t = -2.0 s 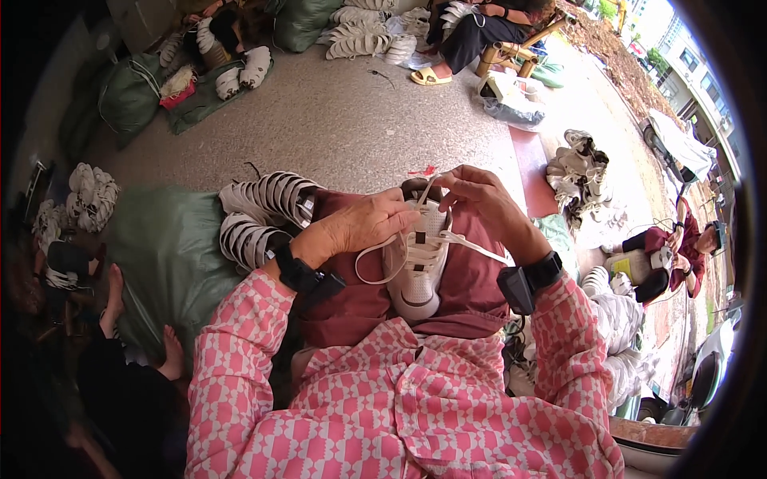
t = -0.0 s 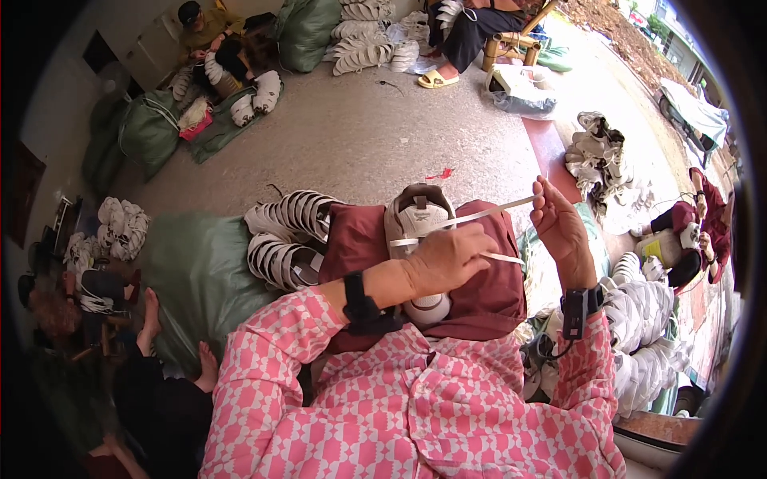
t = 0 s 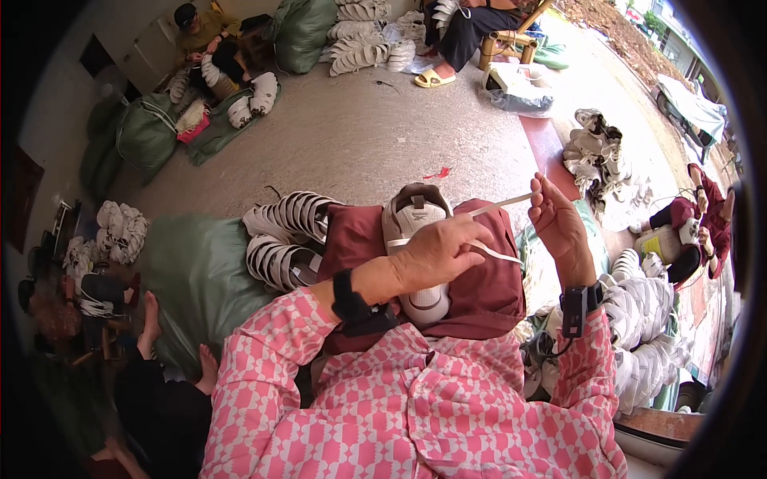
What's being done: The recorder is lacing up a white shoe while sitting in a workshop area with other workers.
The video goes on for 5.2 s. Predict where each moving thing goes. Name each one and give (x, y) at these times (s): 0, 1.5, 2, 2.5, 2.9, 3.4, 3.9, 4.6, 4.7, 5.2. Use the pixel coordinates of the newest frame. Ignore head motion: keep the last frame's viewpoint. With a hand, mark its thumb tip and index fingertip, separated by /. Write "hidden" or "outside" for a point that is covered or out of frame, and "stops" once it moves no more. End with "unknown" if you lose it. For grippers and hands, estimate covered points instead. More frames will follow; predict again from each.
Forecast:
white shoelace: (477, 216) hidden (449, 252) (453, 247) (442, 238) (426, 238) (428, 245) (428, 246) (429, 246) (421, 240)
left hand: (474, 255)/(484, 241) (447, 228)/(446, 217) (443, 234)/(443, 217) (453, 196)/(455, 195) (299, 163)/(315, 160) (371, 217)/(374, 210) (433, 225)/(434, 220) (432, 233)/(435, 226) (434, 232)/(437, 225) (387, 189)/(380, 186)

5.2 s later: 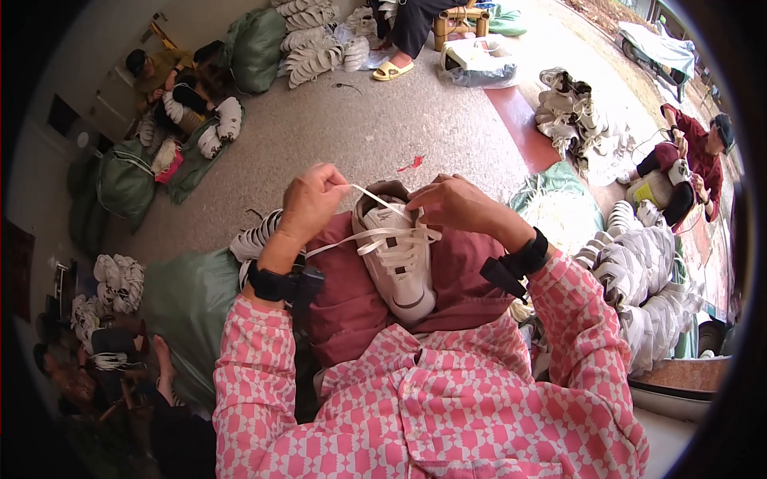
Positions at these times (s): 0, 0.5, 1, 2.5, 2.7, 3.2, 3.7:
white shoelace: (393, 238) (399, 239) (406, 238) (407, 241) (409, 243) (402, 240) (399, 249)
left hand: (349, 194)/(343, 193) (383, 216)/(387, 203) (400, 241)/(397, 230) (409, 228)/(412, 217) (410, 224)/(408, 218) (408, 216)/(403, 217) (402, 219)/(396, 225)
right hand: (427, 221)/(413, 206) (436, 218)/(436, 228) (438, 213)/(434, 220) (432, 228)/(435, 221) (431, 224)/(436, 217) (425, 224)/(435, 221) (425, 233)/(435, 232)

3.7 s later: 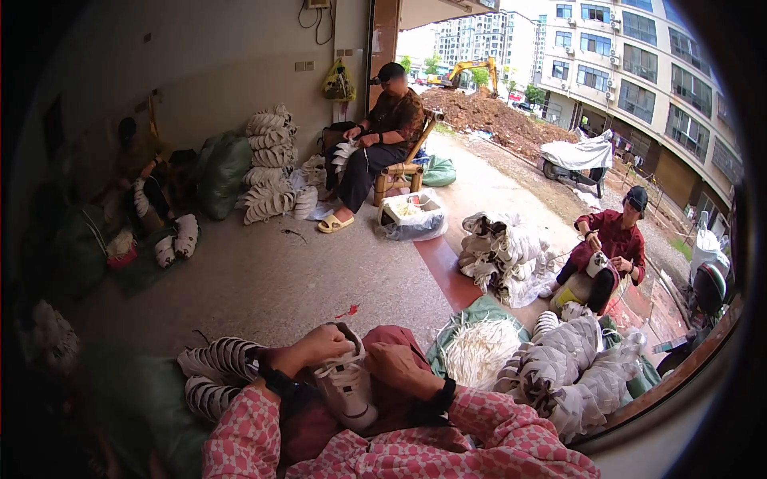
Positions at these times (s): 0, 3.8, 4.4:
white shoelace: (345, 369) (323, 358) (340, 358)
left hand: (348, 345)/(342, 350) (263, 343)/(271, 341) (251, 345)/(262, 336)
right hand: (367, 356)/(374, 355) outside (382, 376)/(374, 374)

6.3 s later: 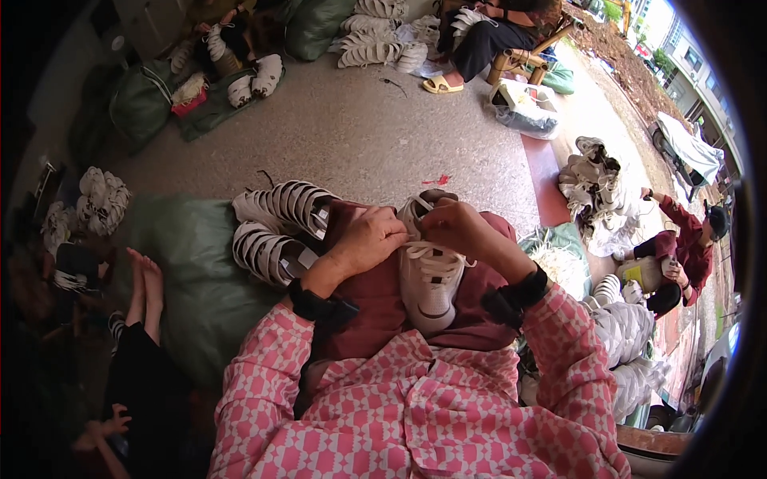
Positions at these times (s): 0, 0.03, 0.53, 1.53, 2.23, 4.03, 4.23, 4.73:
left hand: (403, 236)/(401, 237) (404, 237)/(402, 238) (407, 237)/(404, 237) (404, 241)/(401, 238) (411, 251)/(407, 240) (409, 257)/(404, 255) (408, 263)/(403, 263) (403, 196)/(401, 185)
right hand: (429, 235)/(427, 230) (429, 235)/(426, 230) (427, 242)/(423, 233) (467, 219)/(468, 220) (490, 247)/(476, 234) (461, 269)/(479, 262) (460, 266)/(480, 265) (447, 198)/(443, 202)

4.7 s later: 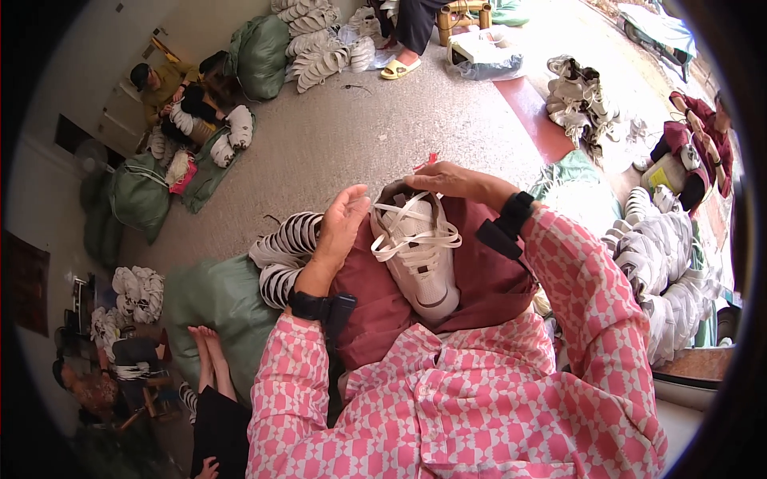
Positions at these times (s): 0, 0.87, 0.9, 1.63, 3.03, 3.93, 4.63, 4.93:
white sneaker upper: (416, 251) (468, 268) (466, 268) (421, 266) (434, 230) hidden hidden hidden
white shoelace: (416, 238) (500, 283) (495, 280) (453, 273) (457, 231) hidden hidden hidden
white laced sneaker upper: hidden (413, 244) (411, 244) (449, 325) hidden hidden hidden hidden
white unlaced sneaker upper: hidden hidden hidden hidden (246, 277) (421, 247) (410, 256) (402, 254)
left hand: (367, 198)/(367, 187) (410, 183)/(419, 205) (407, 184)/(415, 203) (390, 213)/(400, 212) (239, 206)/(263, 170) (402, 187)/(409, 178) (394, 200)/(378, 180) (416, 216)/(401, 193)
right hand: (412, 182)/(417, 185) (515, 245)/(498, 209) (510, 240)/(494, 207) (442, 234)/(421, 208) (450, 185)/(438, 166) (434, 146)/(427, 146) (419, 187)/(407, 178) (525, 180)/(510, 179)

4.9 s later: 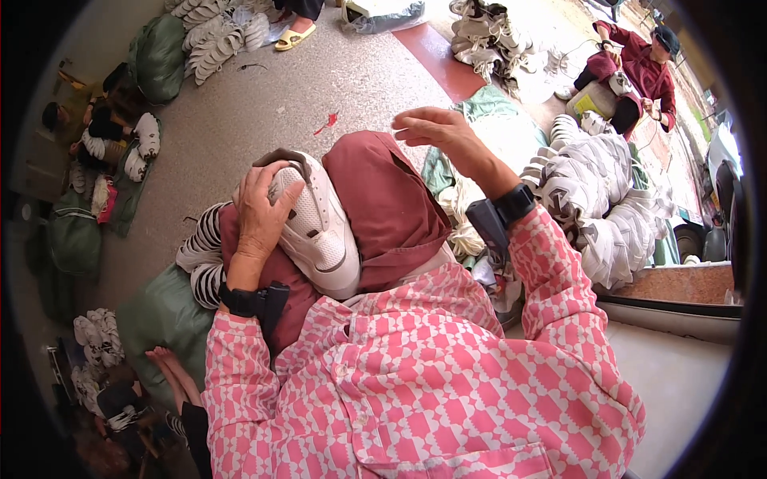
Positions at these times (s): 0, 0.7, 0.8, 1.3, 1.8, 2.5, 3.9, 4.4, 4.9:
white shoelace: hidden hidden (471, 221) (484, 214) (468, 193) (360, 165) (317, 270) (312, 256) (323, 255)
left hand: (301, 184)/(284, 165) (285, 172)/(273, 171) (285, 172)/(273, 171) (286, 170)/(274, 168) (284, 172)/(274, 171) (299, 184)/(315, 178) (119, 339)/(121, 329) (203, 207)/(207, 202) (294, 186)/(278, 168)
right hand: (413, 121)/(400, 124) (472, 238)/(473, 240) (476, 218)/(474, 223) (484, 218)/(483, 220) (474, 182)/(474, 185) (370, 66)/(342, 51) (593, 113)/(587, 110) (397, 110)/(386, 97) (321, 187)/(306, 171)

